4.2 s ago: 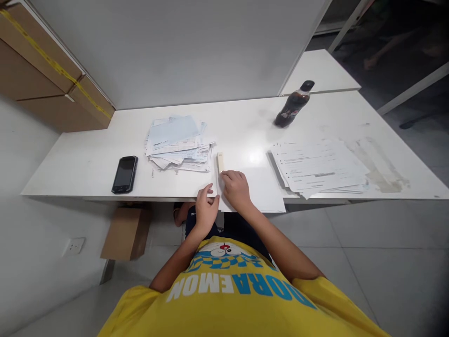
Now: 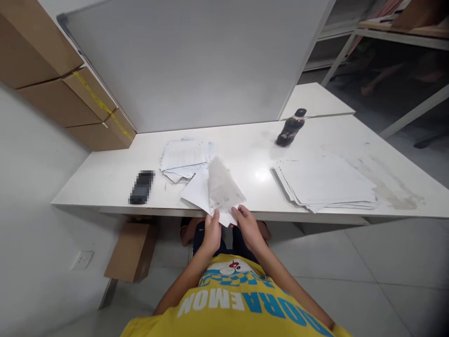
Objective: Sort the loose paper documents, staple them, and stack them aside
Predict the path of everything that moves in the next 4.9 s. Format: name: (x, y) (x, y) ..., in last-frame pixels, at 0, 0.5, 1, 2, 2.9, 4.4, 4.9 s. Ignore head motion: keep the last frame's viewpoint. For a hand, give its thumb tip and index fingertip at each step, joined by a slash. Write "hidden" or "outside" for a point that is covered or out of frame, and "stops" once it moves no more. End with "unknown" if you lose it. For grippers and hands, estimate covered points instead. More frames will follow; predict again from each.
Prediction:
white and pale blue paper sheets: (214, 190) (229, 201) (220, 201) (248, 184) (262, 209) (266, 210) (261, 208)
left hand: (217, 208)/(217, 203) (197, 204)/(202, 201) (212, 215)/(215, 206) (220, 190)/(218, 183) (235, 220)/(231, 205) (237, 213)/(241, 207) (230, 215)/(233, 208)
right hand: (233, 206)/(230, 205) (258, 214)/(256, 214) (242, 217)/(240, 214) (273, 191)/(272, 190) (291, 210)/(295, 201) (240, 197)/(229, 186) (240, 193)/(229, 184)

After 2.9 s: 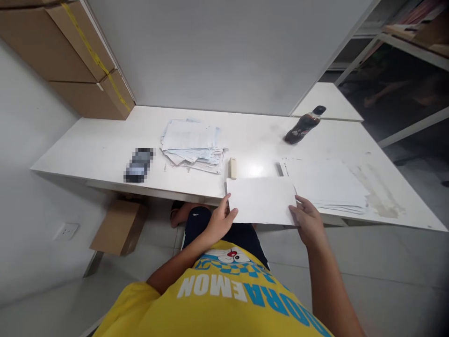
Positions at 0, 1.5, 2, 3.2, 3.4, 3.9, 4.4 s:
white and pale blue paper sheets: (261, 200) (266, 202) (262, 200) (264, 203) (265, 202) (224, 202) (292, 179)
left hand: (235, 209)/(232, 194) (235, 202)/(240, 196) (229, 203)/(232, 197) (234, 203)/(236, 195) (234, 203)/(235, 196) (203, 208)/(201, 199) (262, 195)/(253, 175)
right hand: (289, 205)/(293, 197) (241, 187)/(232, 174) (242, 183)/(233, 173) (240, 186)/(230, 178) (237, 184)/(228, 180) (233, 205)/(228, 189) (308, 202)/(303, 191)

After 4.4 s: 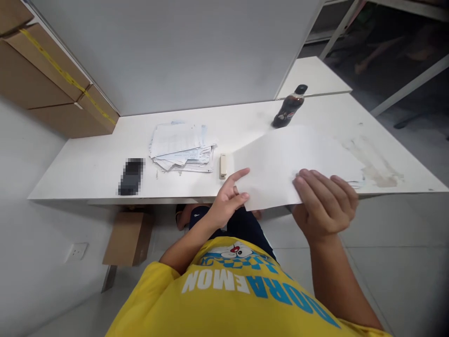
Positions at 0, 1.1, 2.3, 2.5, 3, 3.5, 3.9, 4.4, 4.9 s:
white and pale blue paper sheets: (281, 168) (314, 160) stops
PONY testing report with pale blue cover: hidden (186, 145) (237, 196) (245, 200) (241, 202) (245, 191) (253, 188) (252, 189) (250, 198)
left hand: (248, 192)/(239, 173) (202, 168)/(211, 159) (242, 220)/(247, 218) (252, 225)/(256, 219) (218, 218)/(227, 205) (215, 205)/(228, 196) (217, 204)/(227, 191) (216, 203)/(225, 193) (217, 213)/(226, 208)
right hand: (296, 192)/(289, 181) (270, 197)/(265, 188) (271, 193)/(254, 194) (269, 201)/(262, 197) (261, 199)/(263, 190) (277, 187)/(279, 183) (231, 179)/(219, 172) (220, 179)/(215, 178) (251, 220)/(229, 204)

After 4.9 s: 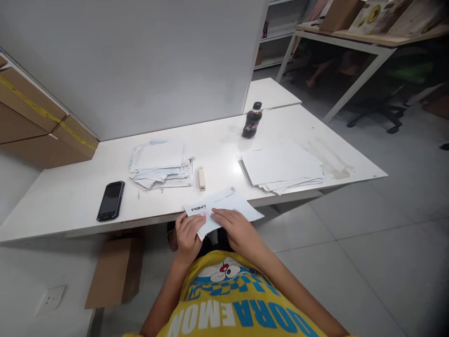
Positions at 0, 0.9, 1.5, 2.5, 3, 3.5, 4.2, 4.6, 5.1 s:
PONY testing report with pale blue cover: (223, 208) (286, 165) (295, 161) stops
PONY printed table sheets: hidden (160, 157) (153, 169) (216, 185) (216, 186) (207, 196) (220, 185) (215, 183) (226, 206)
left hand: (199, 227)/(206, 220) (179, 171)/(175, 162) (150, 180)/(148, 176) (173, 167)/(177, 167) (169, 170)/(172, 172) unknown
right hand: (231, 229)/(209, 216) (255, 179)/(256, 170) (242, 192)/(247, 175) (235, 188)/(233, 180) (236, 188)/(233, 179) (237, 188)/(233, 180) (238, 186)/(236, 184) (235, 183)/(233, 179) (247, 199)/(244, 195)

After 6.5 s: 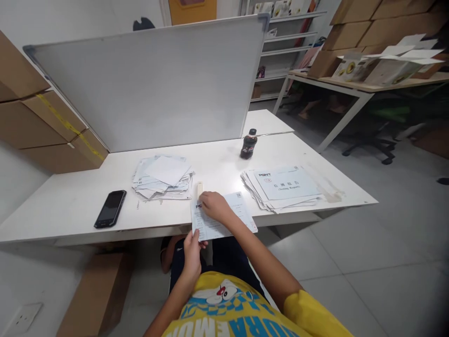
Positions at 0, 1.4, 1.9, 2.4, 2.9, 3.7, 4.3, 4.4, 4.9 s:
PONY printed table sheets: (223, 216) (283, 188) stops
PONY form with blank white sheet: hidden hidden (172, 174) (205, 215) (219, 222) (210, 211) (228, 211) (229, 210) (221, 204)
left hand: (202, 230)/(202, 233) (177, 185)/(178, 181) (154, 192)/(157, 189) (175, 215)/(177, 219) (176, 183)/(172, 176) (208, 232)/(204, 217) (202, 214)/(183, 198) (198, 211)/(181, 194) (197, 216)/(194, 204)
right hand: (206, 205)/(202, 206) (281, 205)/(271, 193) (286, 201)/(279, 194) (229, 222)/(223, 211) (237, 222)/(238, 206) (236, 219)/(238, 204) (246, 217)/(245, 215) (245, 213)/(244, 211) (239, 209)/(239, 207)

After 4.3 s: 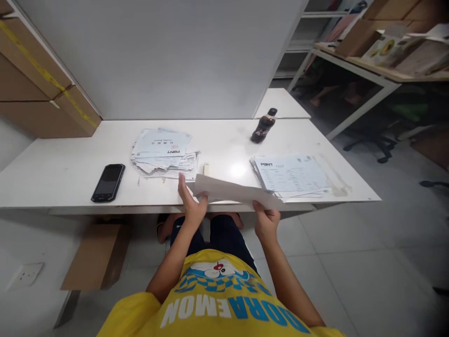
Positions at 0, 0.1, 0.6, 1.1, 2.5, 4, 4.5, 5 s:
PONY form with blank white sheet: (237, 192) (237, 192) (228, 183) (220, 201) (230, 203) (288, 154) stops
PONY testing report with pale blue cover: (163, 144) (163, 144) (163, 144) (163, 144) (163, 144) (190, 150) (240, 184) (254, 177)
left hand: (207, 193)/(188, 175) (204, 190)/(185, 171) (201, 195)/(198, 183) (198, 209)/(199, 210) (210, 202)/(211, 210) (194, 175)/(198, 168) (187, 158)/(184, 147) (181, 158)/(175, 149)
right hand: (252, 199)/(251, 197) (252, 195)/(250, 192) (246, 191)/(245, 189) (245, 211)/(247, 197) (213, 188)/(203, 183) (270, 197)/(266, 188) (263, 190)/(261, 186) (273, 189)/(276, 188)

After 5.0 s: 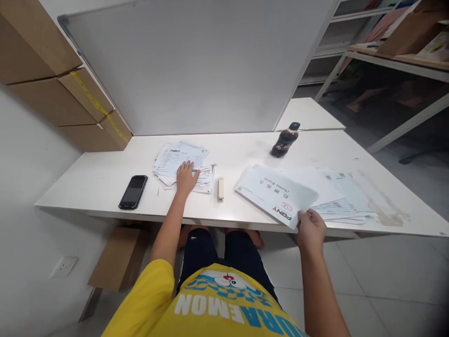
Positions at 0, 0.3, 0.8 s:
PONY testing report with pale blue cover: (276, 195) (287, 191) (244, 197)
left hand: (199, 171)/(194, 162) (212, 184)/(210, 168) (218, 203)/(210, 191)
right hand: (298, 211)/(302, 209) (310, 214)/(315, 211) (274, 202)/(273, 201)

